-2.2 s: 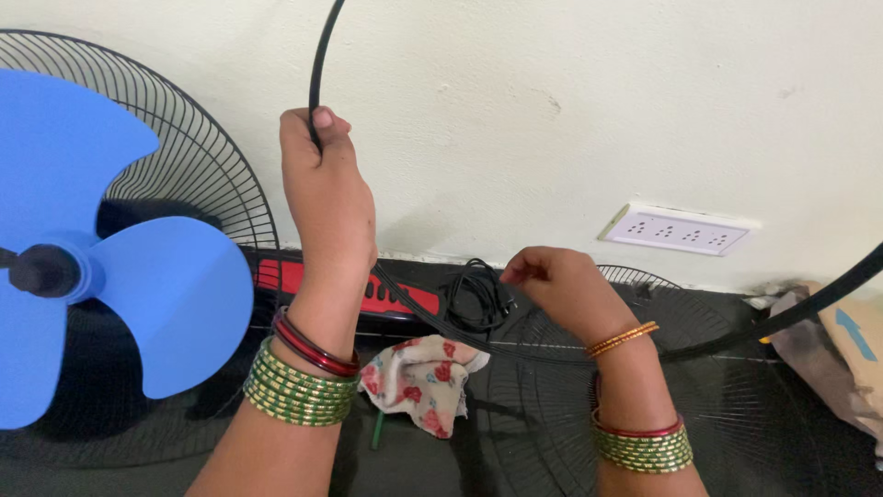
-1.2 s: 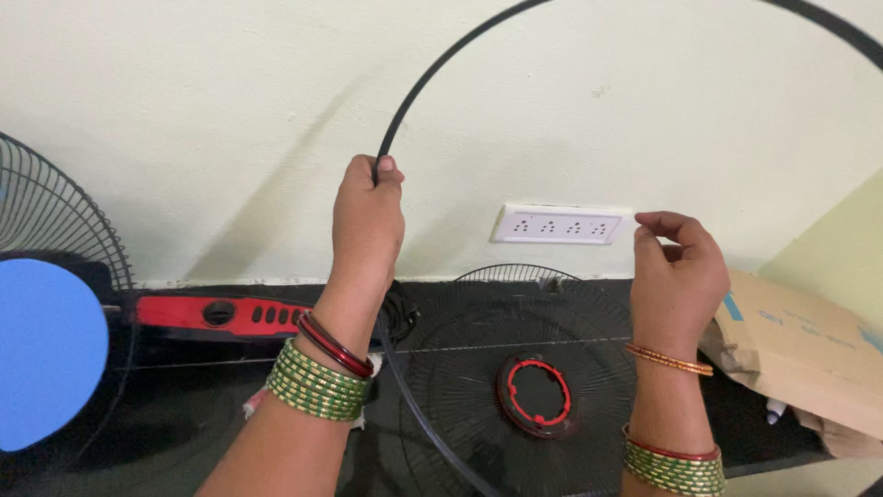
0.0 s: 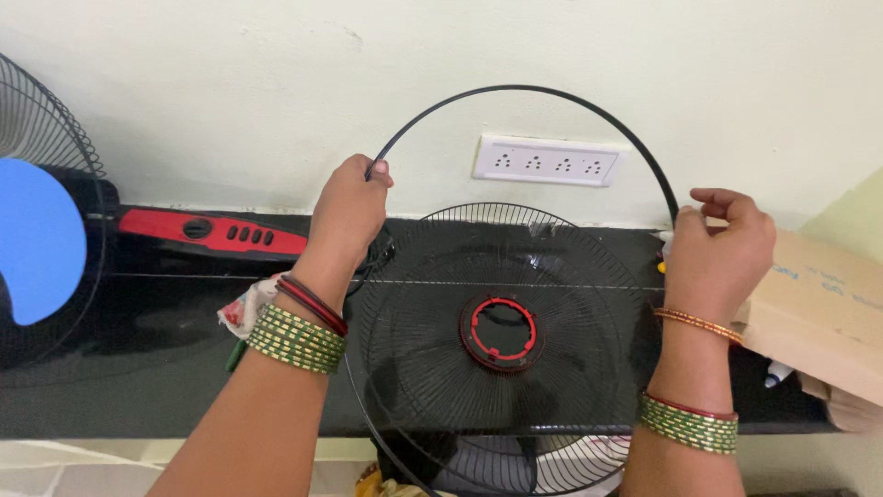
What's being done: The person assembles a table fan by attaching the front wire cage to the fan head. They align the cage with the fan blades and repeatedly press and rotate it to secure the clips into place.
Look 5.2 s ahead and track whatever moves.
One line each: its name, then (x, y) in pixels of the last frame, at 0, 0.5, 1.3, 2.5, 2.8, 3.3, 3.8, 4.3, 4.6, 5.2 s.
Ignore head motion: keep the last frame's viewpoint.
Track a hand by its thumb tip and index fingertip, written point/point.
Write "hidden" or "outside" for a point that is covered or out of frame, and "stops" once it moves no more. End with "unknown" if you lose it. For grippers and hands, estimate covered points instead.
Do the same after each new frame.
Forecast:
black plastic rim ring: (510, 87) (526, 147) (520, 189) (503, 195) (502, 200) (510, 184) (536, 134) (532, 55) outside outside
front wire fan cage with red hub: (501, 331) (501, 331) (501, 331) (502, 303) (504, 307) (509, 305) (538, 294) (536, 292) (499, 287) (56, 289)
left hand: (382, 159)/(383, 186) (411, 213)/(413, 235) (415, 267)/(404, 252) (401, 271)/(393, 241) (399, 273)/(393, 251) (396, 271)/(383, 255) (392, 239)/(383, 225) (350, 176)/(340, 198) (305, 138)/(299, 172) (2, 96)/(14, 159)
right hand: (689, 212)/(697, 201) (622, 262)/(650, 248) (611, 293)/(632, 281) (618, 301)/(658, 295) (635, 312)/(654, 313) (662, 297)/(675, 300) (721, 278)/(736, 281) (748, 274)/(765, 276) (772, 253)/(787, 260) (648, 196)/(656, 211)

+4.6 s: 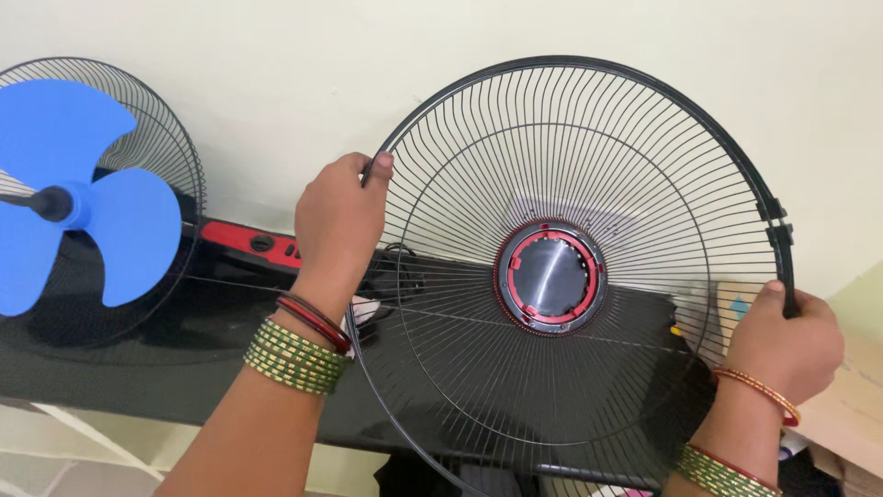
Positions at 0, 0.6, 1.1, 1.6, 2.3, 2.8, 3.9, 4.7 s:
black plastic rim ring: (559, 61) outside outside outside outside outside outside outside
front wire fan cage with red hub: (549, 276) (405, 230) (242, 216) (174, 240) (148, 180) (162, 176) (13, 166) outside
left hand: (388, 153)/(373, 180) (183, 101)/(170, 147) outside outside outside outside outside outside
right hand: (776, 291)/(790, 300) (667, 227)/(674, 241) (535, 178)/(544, 202) (450, 199)/(462, 218) (388, 139)/(399, 157) (378, 143)/(390, 158) (181, 108)/(225, 97) outside

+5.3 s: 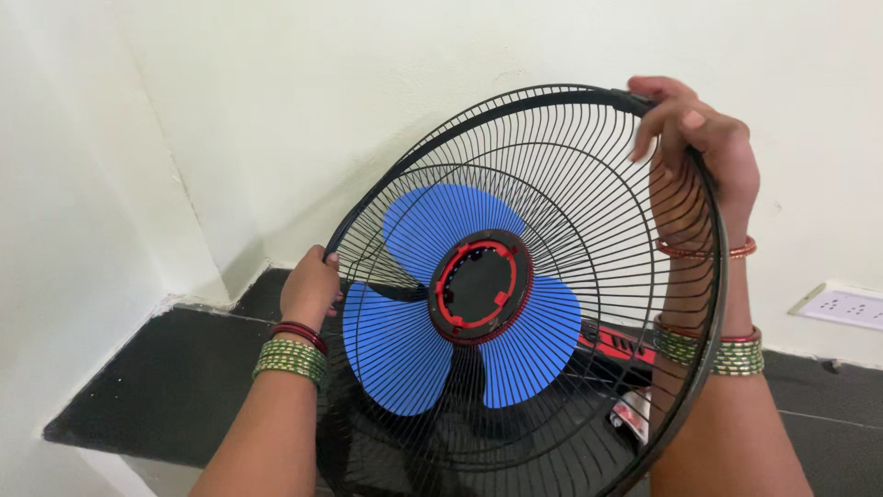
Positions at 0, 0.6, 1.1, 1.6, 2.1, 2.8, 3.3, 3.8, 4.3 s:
black plastic rim ring: (531, 99) (541, 86) (633, 134) (713, 289) (644, 180) (597, 160) (512, 157) (476, 153) (474, 160)
front wire fan cage with red hub: (479, 284) (485, 293) (543, 328) (578, 351) (611, 354) (570, 369) (514, 366) (473, 327) (463, 313)
left hand: (335, 253)/(331, 266) (354, 270)/(329, 262) (474, 278)/(470, 249) (570, 299)/(588, 319) (502, 212)/(527, 249) (550, 238)/(478, 231) (483, 205)/(435, 200) (450, 175)/(415, 172) (448, 170)/(417, 165)
right hand: (688, 128)/(666, 133) (703, 110)/(701, 107) (840, 109)/(808, 143) outside/(860, 140) (878, 57)/(834, 114) (727, 114)/(710, 167) (625, 115)/(617, 190) (521, 179)/(556, 168) (509, 181)/(537, 181)

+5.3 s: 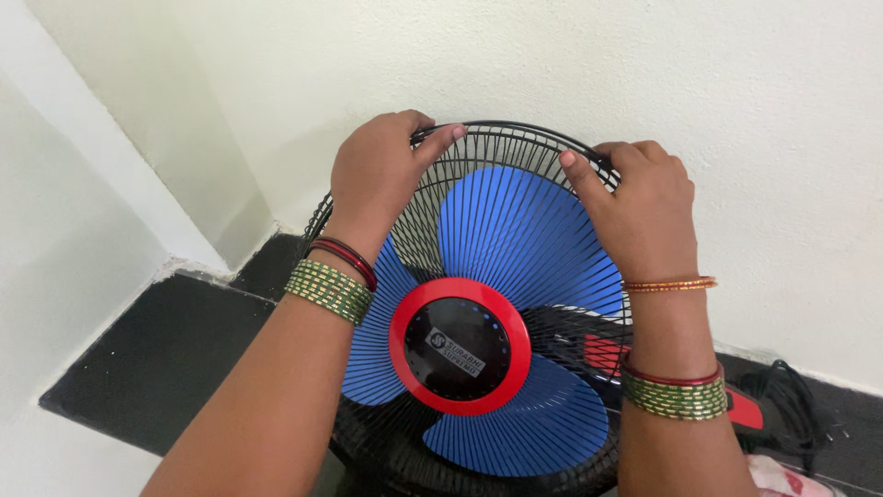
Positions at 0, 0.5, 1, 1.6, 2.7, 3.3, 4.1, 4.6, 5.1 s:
black plastic rim ring: (504, 130) (493, 141) (483, 151) (474, 156) (492, 159) (488, 158) (488, 145) (478, 147) (470, 146)
left hand: (462, 130)/(427, 137) (459, 144)/(427, 145) (443, 148)/(430, 148) (542, 254)/(531, 192) (536, 251)/(526, 190) (531, 242)/(522, 196) (444, 281)/(466, 233) (370, 258)/(330, 222) (370, 266)/(301, 250)
right hand: (564, 157)/(598, 159) (554, 166)/(578, 164) (547, 169)/(577, 164) (556, 174)/(588, 166) (552, 248)/(582, 208) (549, 269)/(586, 231) (550, 268)/(583, 232) (555, 304)/(626, 268) (578, 305)/(684, 307)

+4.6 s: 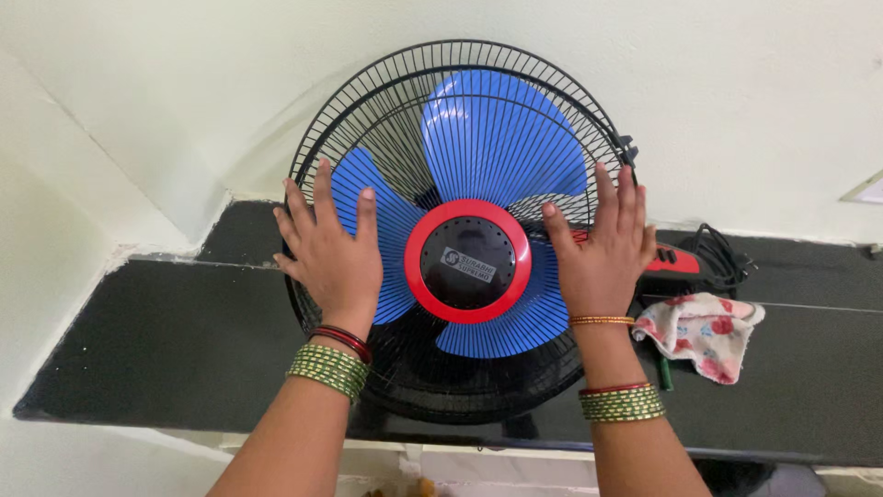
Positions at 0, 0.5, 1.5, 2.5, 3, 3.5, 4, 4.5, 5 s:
black plastic rim ring: (462, 68) (452, 68) (449, 19) (456, 26) (472, 31) (468, 48) (468, 45) (459, 68) (454, 75)
left hand: (371, 193)/(322, 163) (371, 201)/(295, 196) (362, 161)/(268, 176) (370, 149)/(290, 167) (339, 151)/(293, 164) (338, 150)/(292, 161) (383, 146)/(333, 114) (447, 133)/(414, 90) (455, 139)/(425, 101)
right hand: (546, 209)/(603, 168) (564, 208)/(648, 196) (579, 204)/(667, 205) (584, 194)/(661, 197) (667, 203)/(690, 210) (673, 215)/(669, 209) (671, 189)/(661, 186) (653, 144)/(653, 149) (633, 137)/(639, 140)

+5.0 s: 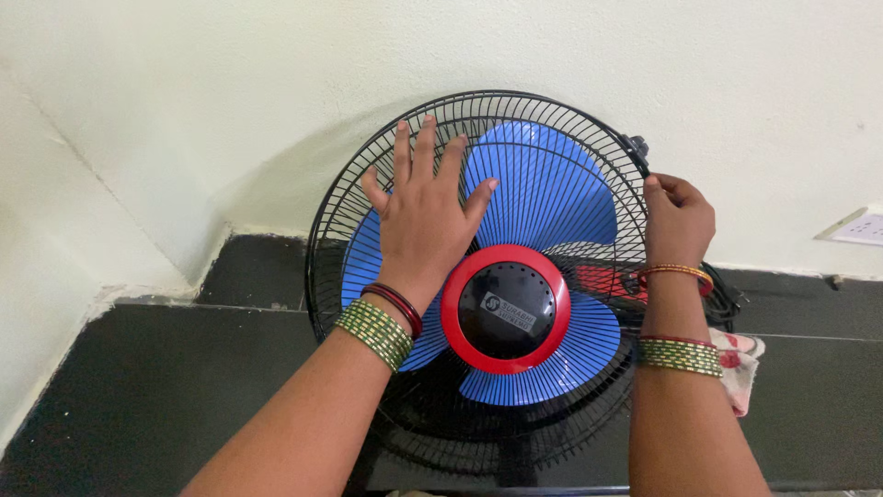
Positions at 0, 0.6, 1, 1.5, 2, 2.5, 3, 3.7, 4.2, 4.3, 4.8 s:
black plastic rim ring: (483, 117) (498, 99) (503, 104) (493, 108) (498, 102) (497, 121) (501, 96) (494, 97) (497, 114) (497, 116) (492, 105)
front wire fan cage with red hub: (505, 309) (515, 317) (519, 322) (501, 318) (496, 309) (507, 313) (511, 309) (509, 307) (508, 301) stops
left hand: (494, 182)/(460, 143) (504, 173)/(470, 138) (510, 156)/(469, 96) (488, 159)/(450, 107) (488, 150)/(449, 101) (470, 172)/(456, 149) (425, 196)/(373, 165) (434, 196)/(347, 190) (435, 186)/(343, 175) (437, 184)/(343, 173) (442, 185)/(351, 171)
right hand: (650, 180)/(653, 183) (612, 157)/(633, 137) (608, 161)/(629, 137) (607, 186)/(640, 158) (616, 240)/(664, 240) (619, 242)/(673, 240) (625, 236)/(678, 238) (623, 236)/(676, 238) (628, 228)/(684, 229) (628, 229)/(682, 229) (625, 229)/(677, 233)

